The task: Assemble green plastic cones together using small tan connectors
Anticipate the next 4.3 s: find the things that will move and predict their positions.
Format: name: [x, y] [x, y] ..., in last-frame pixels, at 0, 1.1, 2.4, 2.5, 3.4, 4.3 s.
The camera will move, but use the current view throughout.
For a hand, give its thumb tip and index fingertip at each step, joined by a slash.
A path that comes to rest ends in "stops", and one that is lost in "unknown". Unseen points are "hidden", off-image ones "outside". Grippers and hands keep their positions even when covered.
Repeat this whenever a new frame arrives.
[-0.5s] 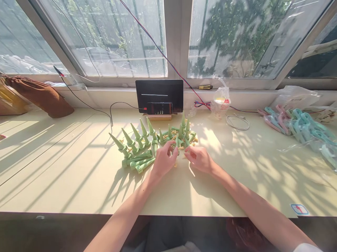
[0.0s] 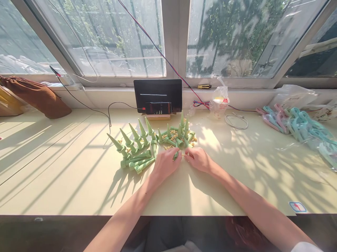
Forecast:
small tan connector: [185, 155] [183, 148] hidden hidden hidden hidden
left hand: [179, 153]/[180, 154] [179, 149]/[182, 152] [178, 148]/[178, 154] [179, 151]/[178, 153] [183, 156]/[182, 151] [179, 151]/[181, 144]
right hand: [186, 156]/[187, 157] [186, 149]/[184, 151] [188, 146]/[188, 150] [190, 144]/[190, 149] [189, 145]/[189, 147] [188, 147]/[188, 149]

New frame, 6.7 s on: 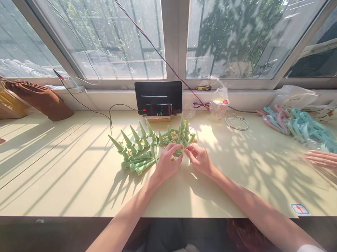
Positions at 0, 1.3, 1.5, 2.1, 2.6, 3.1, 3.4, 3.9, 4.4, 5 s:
left hand: [181, 154]/[185, 147] [179, 152]/[176, 140] [179, 152]/[177, 141] [180, 154]/[179, 143] [180, 153]/[178, 143] [180, 154]/[179, 143] [180, 153]/[180, 144] [181, 154]/[181, 148] stops
right hand: [186, 150]/[186, 154] [184, 152]/[184, 155] [183, 152]/[183, 152] [186, 149]/[188, 159] [185, 151]/[186, 158] [186, 150]/[189, 160] [184, 152]/[186, 155] [186, 151]/[190, 160] [184, 152]/[186, 156] [184, 153]/[187, 158]

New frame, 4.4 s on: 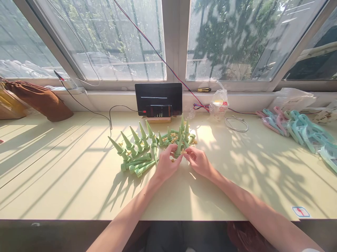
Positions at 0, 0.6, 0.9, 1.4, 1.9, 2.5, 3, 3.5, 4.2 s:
left hand: [182, 155]/[181, 149] [184, 154]/[181, 150] [185, 156]/[183, 151] [185, 154]/[184, 154] [185, 155]/[184, 155] stops
right hand: [184, 154]/[185, 158] [184, 154]/[187, 160] [186, 153]/[189, 162] [184, 154]/[185, 158] [184, 155]/[186, 158] [186, 154]/[188, 162] [185, 151]/[192, 161] [186, 149]/[188, 160] [187, 152]/[191, 162]

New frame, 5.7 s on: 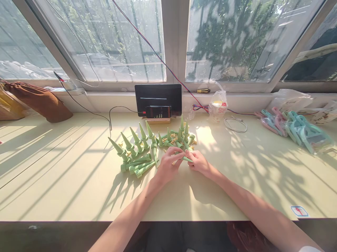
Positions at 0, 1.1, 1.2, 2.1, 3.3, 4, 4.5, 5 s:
green plastic cone: [185, 158] [176, 149] [177, 147] [184, 147] hidden hidden hidden hidden
green plastic cone: [145, 169] [145, 169] [145, 169] [145, 169] [147, 166] [151, 168] [154, 163] [171, 130]
left hand: [182, 157]/[189, 157] [179, 152]/[179, 153] [180, 152]/[179, 155] [188, 150]/[185, 155] [149, 162]/[148, 164] [146, 172]/[147, 171] [156, 166]/[154, 167] [174, 134]/[173, 136]
right hand: [184, 150]/[192, 159] [197, 140]/[195, 148] [197, 140]/[195, 147] [194, 141]/[194, 150] [174, 172]/[174, 167] [178, 167]/[177, 168] [182, 162]/[179, 163] [175, 161]/[173, 160]

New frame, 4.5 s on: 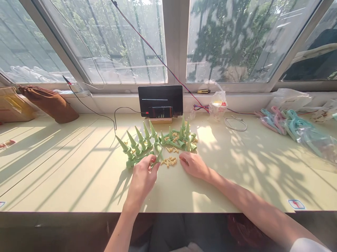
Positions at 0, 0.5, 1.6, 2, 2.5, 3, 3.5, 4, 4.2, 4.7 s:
green plastic cone: [157, 159] [172, 128] [173, 143] [174, 146] [174, 146] [172, 146] [174, 146] stops
small tan connector: hidden hidden [175, 155] [174, 157] [176, 155] [178, 151] [180, 149] stops
left hand: [159, 163]/[157, 164] [176, 133]/[175, 134] [176, 139]/[176, 139] [176, 139]/[177, 139] [176, 140]/[177, 139] [175, 139]/[176, 139] [178, 141]/[179, 144] [179, 142]/[180, 145] stops
right hand: [183, 160]/[180, 161] [177, 159]/[174, 158] [175, 161]/[176, 161] [178, 160]/[176, 159] [178, 157]/[176, 158] [181, 154]/[180, 153] [184, 150]/[184, 151] stops

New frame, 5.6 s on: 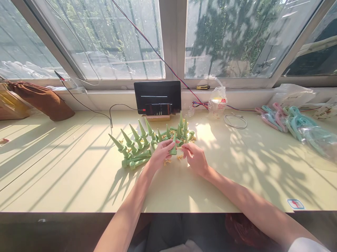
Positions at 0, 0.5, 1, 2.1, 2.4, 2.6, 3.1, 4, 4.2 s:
right hand: [184, 148]/[181, 151] [183, 149]/[181, 152] [183, 148]/[181, 150] [183, 148]/[181, 152] [180, 153]/[179, 150] [180, 153]/[178, 150] [181, 152]/[178, 150] [181, 153]/[180, 154] [182, 151]/[184, 158]

